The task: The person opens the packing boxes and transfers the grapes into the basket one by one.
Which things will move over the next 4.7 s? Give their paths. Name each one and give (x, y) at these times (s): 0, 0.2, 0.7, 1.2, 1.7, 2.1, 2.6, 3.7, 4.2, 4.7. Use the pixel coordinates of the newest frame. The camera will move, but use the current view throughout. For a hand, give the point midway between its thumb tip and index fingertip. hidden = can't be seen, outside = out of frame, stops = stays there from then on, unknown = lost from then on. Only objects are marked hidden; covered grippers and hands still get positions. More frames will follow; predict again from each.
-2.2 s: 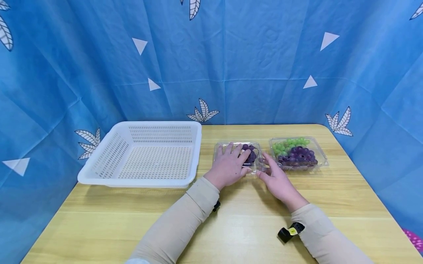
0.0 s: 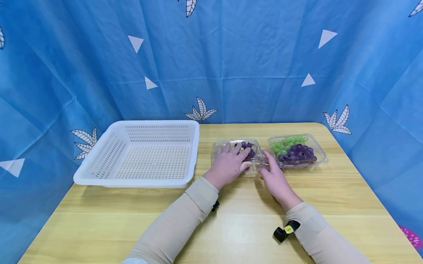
left hand: (248, 155) (248, 156) (249, 157) (247, 159) (241, 159) (237, 159) (234, 158) stops

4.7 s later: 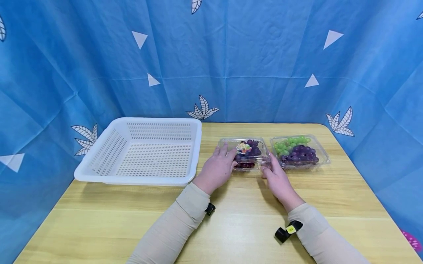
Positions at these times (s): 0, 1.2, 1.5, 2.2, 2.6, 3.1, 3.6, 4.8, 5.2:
left hand: (234, 155) (234, 153) (233, 148) (229, 138) (233, 144) (237, 151) (241, 154) (246, 155) (245, 156)
right hand: (264, 158) (263, 158) (262, 158) (262, 159) (261, 159) (256, 163) stops

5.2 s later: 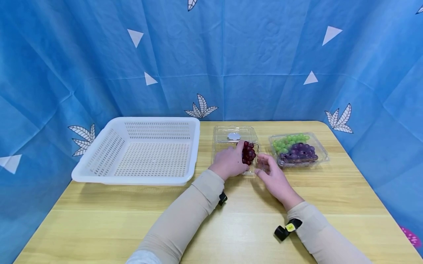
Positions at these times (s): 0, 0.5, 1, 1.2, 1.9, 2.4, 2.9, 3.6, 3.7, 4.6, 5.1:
bunch of dark red grapes: (245, 155) (246, 155) (248, 156) (248, 155) (248, 151) (250, 147) (243, 138) (198, 126) (194, 128) (175, 143) (177, 146)
left hand: (244, 154) (243, 154) (246, 154) (245, 152) (243, 147) (244, 145) (234, 135) (191, 114) (188, 114) (176, 126) (177, 126)

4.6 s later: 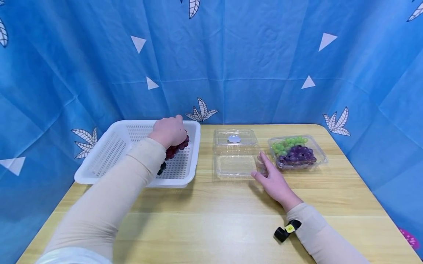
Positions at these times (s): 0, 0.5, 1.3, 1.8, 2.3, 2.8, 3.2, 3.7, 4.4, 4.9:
bunch of dark red grapes: (176, 145) (178, 148) (180, 153) (179, 158) (178, 162) (178, 162) (179, 158) stops
left hand: (177, 129) (178, 129) (182, 140) (182, 145) (181, 153) (179, 151) (177, 145) (192, 133) (229, 136) (255, 142)

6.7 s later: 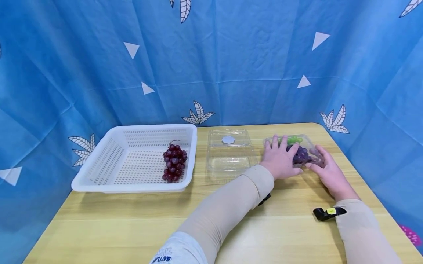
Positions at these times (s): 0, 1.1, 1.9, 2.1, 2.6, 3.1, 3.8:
left hand: (301, 157) (299, 158) (297, 157) (297, 156) (297, 153) (296, 159) (287, 151)

